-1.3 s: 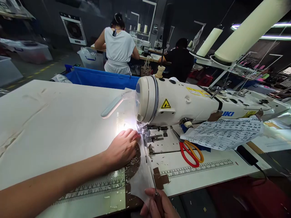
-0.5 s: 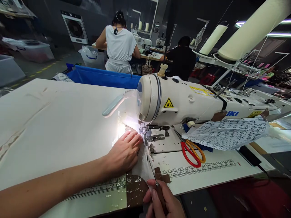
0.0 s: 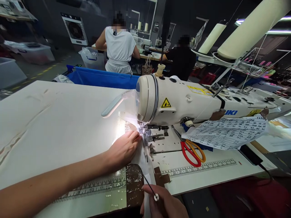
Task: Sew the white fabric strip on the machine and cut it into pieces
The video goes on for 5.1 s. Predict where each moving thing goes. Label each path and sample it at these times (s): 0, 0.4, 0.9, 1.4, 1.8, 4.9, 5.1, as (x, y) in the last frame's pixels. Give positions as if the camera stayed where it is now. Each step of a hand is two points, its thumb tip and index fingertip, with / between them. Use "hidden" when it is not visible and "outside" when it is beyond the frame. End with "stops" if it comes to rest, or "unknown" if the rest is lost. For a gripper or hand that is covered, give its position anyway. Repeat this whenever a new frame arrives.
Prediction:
wooden-handled awl: hidden hidden (150, 152) (149, 151) (148, 148) (160, 173) (159, 170)
white fabric piece: (142, 165) (135, 172) (141, 151) (141, 147) (140, 145) (145, 180) (144, 178)
left hand: (138, 143)/(139, 143) (136, 135)/(137, 138) (142, 138)/(140, 139) (141, 135)/(137, 138) (142, 138)/(139, 136) (137, 140)/(142, 139) (137, 139)/(141, 138)

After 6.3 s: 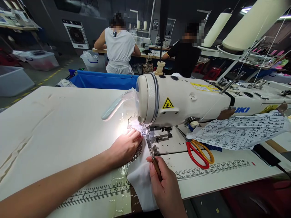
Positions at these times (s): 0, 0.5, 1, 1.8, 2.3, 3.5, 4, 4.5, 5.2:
wooden-handled awl: (155, 162) (132, 174) (152, 153) (151, 153) (151, 152) (160, 190) (158, 181) (154, 175) (148, 164)
white fabric piece: (141, 174) (128, 182) (139, 160) (139, 160) (138, 159) (144, 180) (146, 176) (147, 175) (142, 163)
left hand: (139, 142)/(140, 143) (143, 136)/(142, 140) (141, 135)/(141, 138) (142, 137)/(142, 137) (139, 135)/(140, 138) (137, 152)/(146, 143) (140, 153)/(149, 144) (140, 159)/(148, 146) (139, 151)/(145, 142)
right hand: (152, 164)/(147, 163) (140, 183)/(130, 172) (156, 158)/(151, 149) (156, 157)/(150, 148) (156, 157)/(150, 149) (168, 198)/(158, 186) (164, 191)/(156, 178) (161, 184)/(152, 173) (155, 169)/(147, 162)

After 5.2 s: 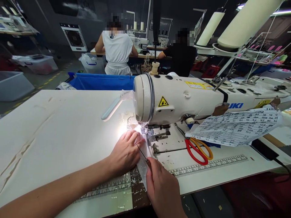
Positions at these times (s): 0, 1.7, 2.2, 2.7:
white fabric piece: (142, 160) (132, 132) (133, 130) (133, 128)
left hand: (138, 149)/(144, 141) (142, 159)/(147, 147) (142, 160)/(146, 147) (142, 153)/(145, 145)

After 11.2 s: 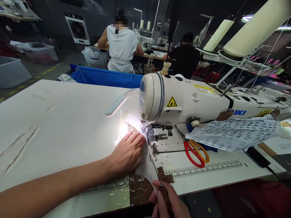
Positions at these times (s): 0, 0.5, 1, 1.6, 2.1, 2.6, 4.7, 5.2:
wooden-handled awl: hidden hidden hidden (151, 152) (151, 151) (151, 150) hidden (165, 179)
white fabric piece: (146, 165) (147, 164) (141, 167) (144, 170) (143, 169) (144, 166) (152, 193) (148, 186)
left hand: (140, 152)/(145, 146) (141, 143)/(143, 142) (138, 136)/(141, 138) (146, 138)/(143, 138) (143, 135)/(142, 137) (141, 132)/(139, 137) (142, 141)/(147, 139) (139, 140)/(145, 141)

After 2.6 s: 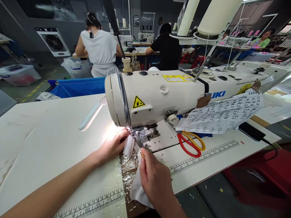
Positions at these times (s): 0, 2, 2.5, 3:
wooden-handled awl: (141, 154) hidden (160, 181) (155, 171)
white fabric piece: (137, 173) (148, 200) (144, 193) (139, 186)
left hand: (130, 137)/(129, 142) (131, 146)/(138, 142) (128, 145)/(136, 144) (130, 147)/(136, 146)

